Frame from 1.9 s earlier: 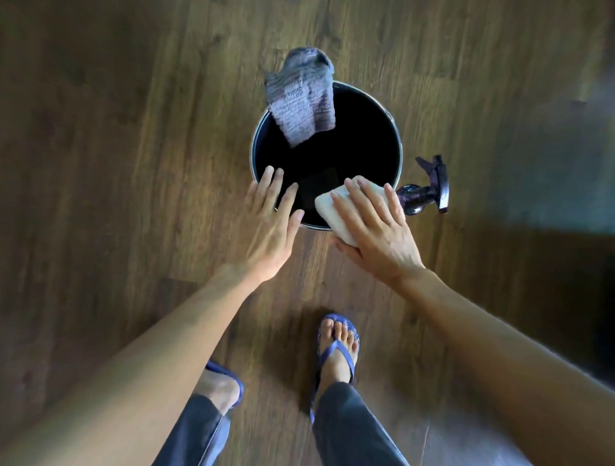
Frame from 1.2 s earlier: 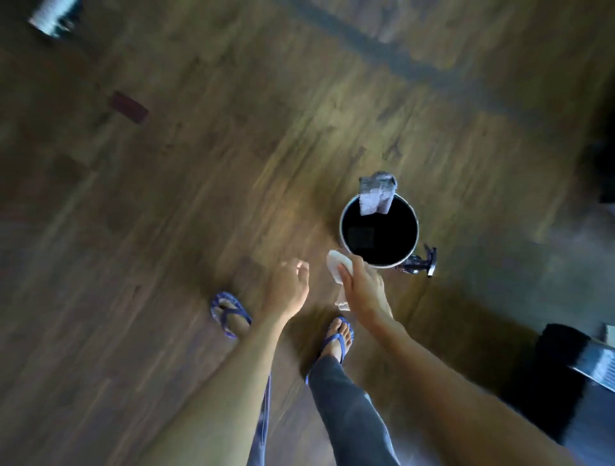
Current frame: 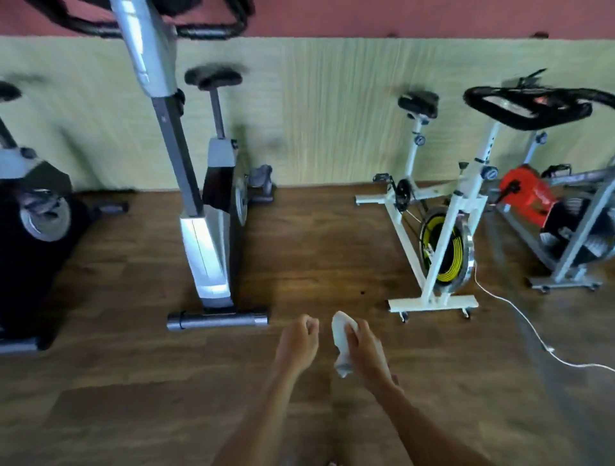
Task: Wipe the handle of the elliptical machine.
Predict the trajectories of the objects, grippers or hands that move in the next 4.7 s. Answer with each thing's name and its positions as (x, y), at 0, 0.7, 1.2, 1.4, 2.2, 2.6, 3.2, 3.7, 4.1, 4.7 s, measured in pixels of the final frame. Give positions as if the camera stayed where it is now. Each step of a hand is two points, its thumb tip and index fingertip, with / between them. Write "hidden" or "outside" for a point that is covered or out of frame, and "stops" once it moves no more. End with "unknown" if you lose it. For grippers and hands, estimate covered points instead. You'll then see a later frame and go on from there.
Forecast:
white towel: (344, 340) outside outside outside outside outside outside outside outside outside
left hand: (317, 321)/(320, 328) outside outside outside outside outside outside outside outside outside
right hand: (345, 334)/(348, 331) outside outside outside outside outside outside outside outside outside

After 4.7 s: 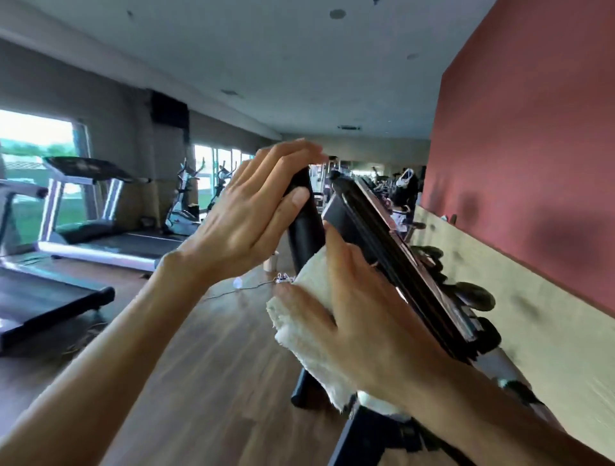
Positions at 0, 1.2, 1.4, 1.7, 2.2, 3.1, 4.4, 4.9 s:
white towel: (309, 327) (439, 394) (483, 389) (595, 457) (580, 461) outside outside outside
left hand: (298, 184)/(315, 156) (329, 241)/(303, 179) (325, 242)/(307, 177) (332, 244)/(303, 181) (388, 280)/(343, 233) (385, 308)/(356, 302) (518, 410)/(459, 400) (520, 414)/(463, 407)
right hand: (276, 288)/(319, 212) (429, 385)/(408, 356) (485, 397)/(429, 369) outside/(504, 410) outside/(529, 401) outside outside outside/(613, 453)

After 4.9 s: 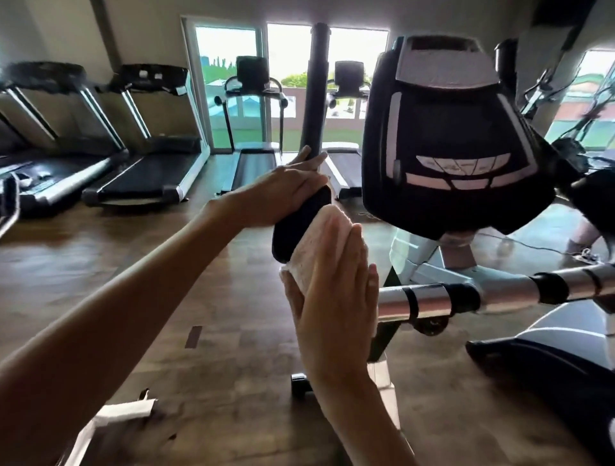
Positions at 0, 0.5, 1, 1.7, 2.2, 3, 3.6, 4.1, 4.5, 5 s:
white towel: (319, 252) (323, 266) (329, 266) (352, 287) (383, 289) (434, 285) (454, 285) (503, 268) (475, 274) (477, 267)
left hand: (321, 178)/(328, 185) (318, 178)/(317, 195) (323, 193)/(325, 175) (331, 209)/(321, 174) (334, 222)/(324, 190) (331, 219)/(323, 189) (416, 287)/(402, 257) (429, 285)/(409, 294) (433, 278)/(411, 296) (431, 279)/(410, 297)
right hand: (289, 272)/(343, 224) (291, 272)/(357, 248) (294, 271)/(354, 229) (341, 307)/(360, 259) (373, 280)/(377, 261) (427, 276)/(428, 260) (447, 286)/(441, 264) (503, 260)/(487, 251) (471, 271)/(460, 259) (464, 269)/(466, 239)

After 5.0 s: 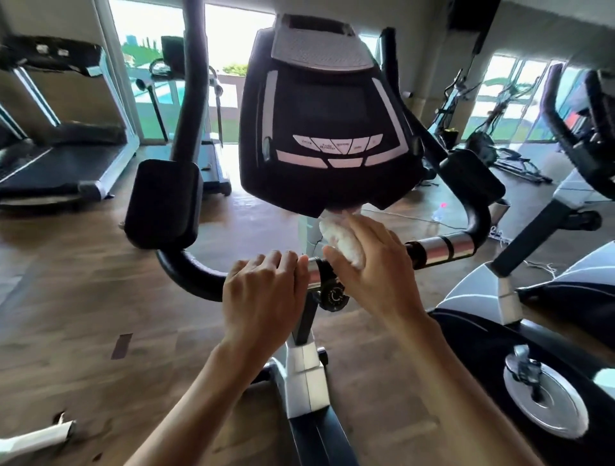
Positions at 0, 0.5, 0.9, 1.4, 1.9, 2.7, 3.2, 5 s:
white towel: (344, 240) (324, 294) (146, 359) (148, 222) (257, 113) (333, 65) (373, 60) (381, 65)
left hand: (299, 254)/(286, 274) (262, 342)/(274, 306) (109, 366)/(134, 346) (122, 210)/(134, 210) (241, 95)/(252, 96) (353, 42)/(367, 33) (377, 32)/(392, 20) (408, 58)/(411, 44)
right hand: (330, 242)/(337, 214) (315, 299)/(327, 269) (153, 343)/(167, 335) (148, 204)/(162, 207) (257, 102)/(265, 105) (328, 58)/(338, 52) (368, 53)/(376, 37) (399, 81)/(392, 49)

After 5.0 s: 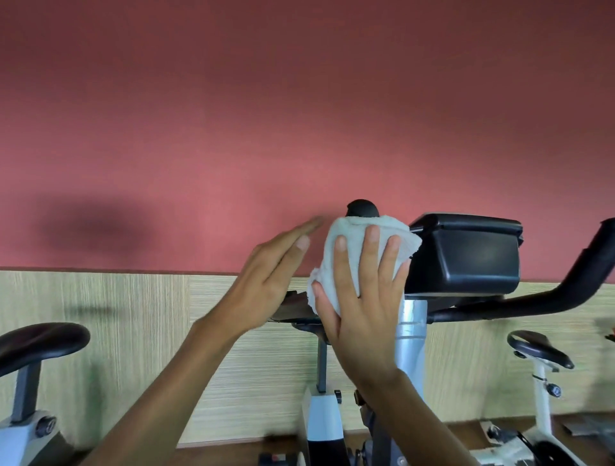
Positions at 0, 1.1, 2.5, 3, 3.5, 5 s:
white towel: (361, 259) (330, 249) (327, 228) (311, 258) (305, 274) (270, 297)
left hand: (309, 238)/(326, 217) (293, 282)/(319, 295) (274, 301)/(304, 300) (272, 296)/(299, 280) (269, 301)/(296, 284) (245, 286)/(284, 271)
right hand: (319, 274)/(345, 230) (315, 258)/(329, 225) (330, 266)/(350, 234) (316, 283)/(342, 251) (311, 286)/(329, 282) (290, 278)/(302, 296)

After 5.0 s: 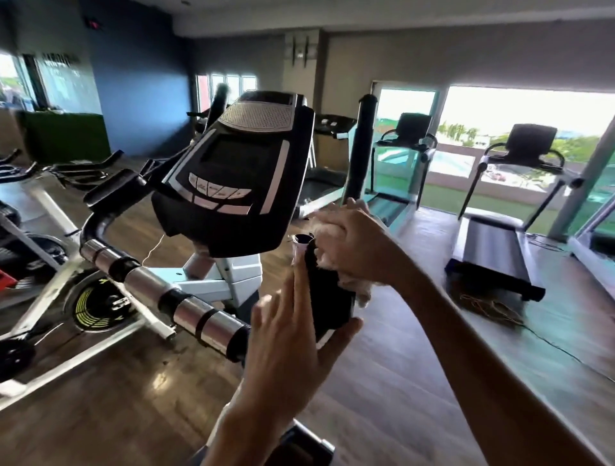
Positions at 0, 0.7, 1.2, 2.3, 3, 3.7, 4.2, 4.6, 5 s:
white towel: (350, 258) (361, 279) (345, 256) (313, 306) (270, 331) (221, 319) (207, 311) (206, 311) (222, 333)
left hand: (364, 327)/(305, 249) (246, 305)/(256, 292) (241, 299)/(228, 329) (234, 300)/(234, 318) (184, 277)/(186, 299) (169, 264)/(184, 278) (166, 263)/(183, 277) stops
right hand: (313, 237)/(314, 236) (286, 265)/(312, 241) (296, 274)/(306, 290) (267, 320)/(292, 278) (204, 299)/(247, 290) (177, 313)/(199, 292) (170, 311)/(196, 287) (183, 309)/(209, 287) (213, 318)/(243, 309)

